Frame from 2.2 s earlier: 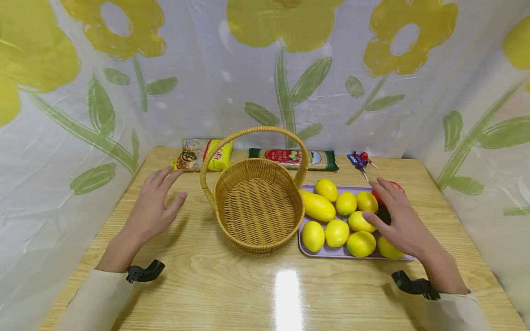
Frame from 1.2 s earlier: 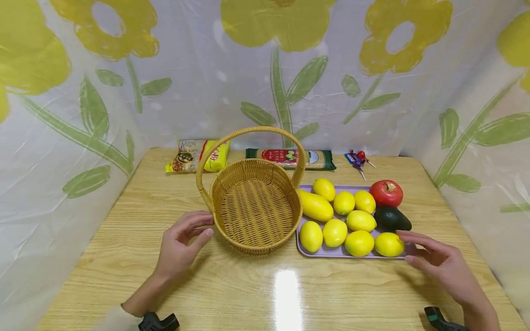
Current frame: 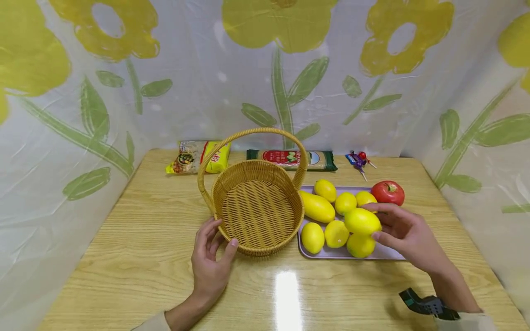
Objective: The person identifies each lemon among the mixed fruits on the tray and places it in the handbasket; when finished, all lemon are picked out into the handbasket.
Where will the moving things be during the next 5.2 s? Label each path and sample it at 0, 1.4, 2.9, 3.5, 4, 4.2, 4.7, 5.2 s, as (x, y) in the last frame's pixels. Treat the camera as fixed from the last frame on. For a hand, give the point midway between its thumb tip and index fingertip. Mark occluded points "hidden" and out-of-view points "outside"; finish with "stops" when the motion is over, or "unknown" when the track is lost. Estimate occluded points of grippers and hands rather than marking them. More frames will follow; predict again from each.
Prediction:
yellow lemon: (362, 222) (236, 217) stops
yellow lemon: (325, 190) (324, 191) (258, 231) stops
yellow lemon: (345, 203) (345, 203) (345, 203) (345, 203) (341, 199) (333, 196) (282, 224) (261, 203)
right hand: (361, 220) (322, 188) (278, 215) (331, 198) (331, 197) (325, 194) (272, 222) (275, 226)

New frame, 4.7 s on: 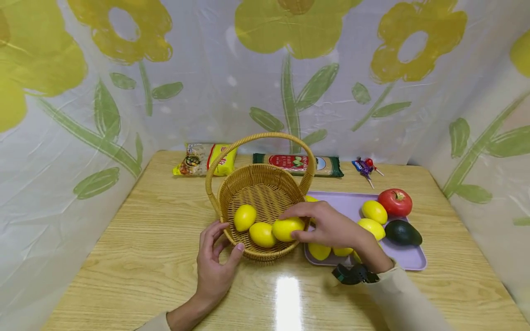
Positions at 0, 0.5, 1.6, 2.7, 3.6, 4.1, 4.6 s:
yellow lemon: (288, 229) (267, 207) stops
yellow lemon: (374, 212) (374, 212) (354, 202) (291, 231) (263, 239) stops
right hand: (278, 226) (280, 230) (348, 202) (285, 228) (354, 220) (359, 228) (357, 218)

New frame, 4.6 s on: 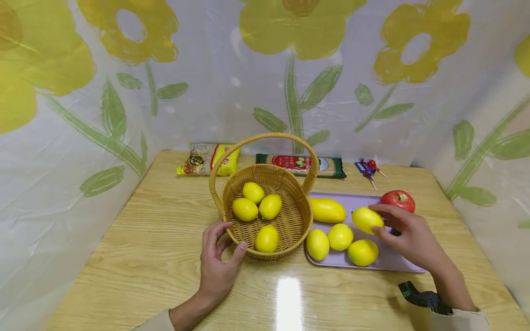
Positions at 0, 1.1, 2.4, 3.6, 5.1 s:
yellow lemon: (368, 221) (244, 229) stops
yellow lemon: (363, 253) (363, 253) (366, 252) (269, 240) (267, 232)
right hand: (360, 219) (271, 238) (361, 247) (262, 238) (333, 231)

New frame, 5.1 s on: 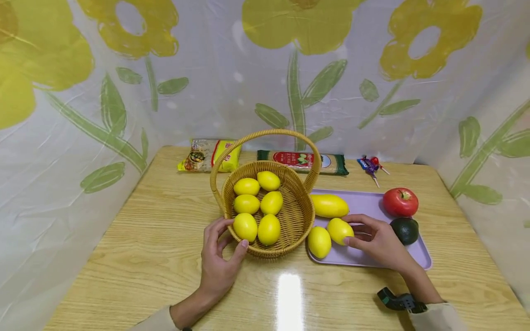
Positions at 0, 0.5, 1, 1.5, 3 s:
yellow lemon: (340, 232) (324, 221) (294, 208) (289, 211) (289, 211)
yellow lemon: (319, 242) (319, 242) (319, 242) (319, 242) (300, 221)
right hand: (335, 229) (321, 218) (289, 205) (322, 219) (293, 220)

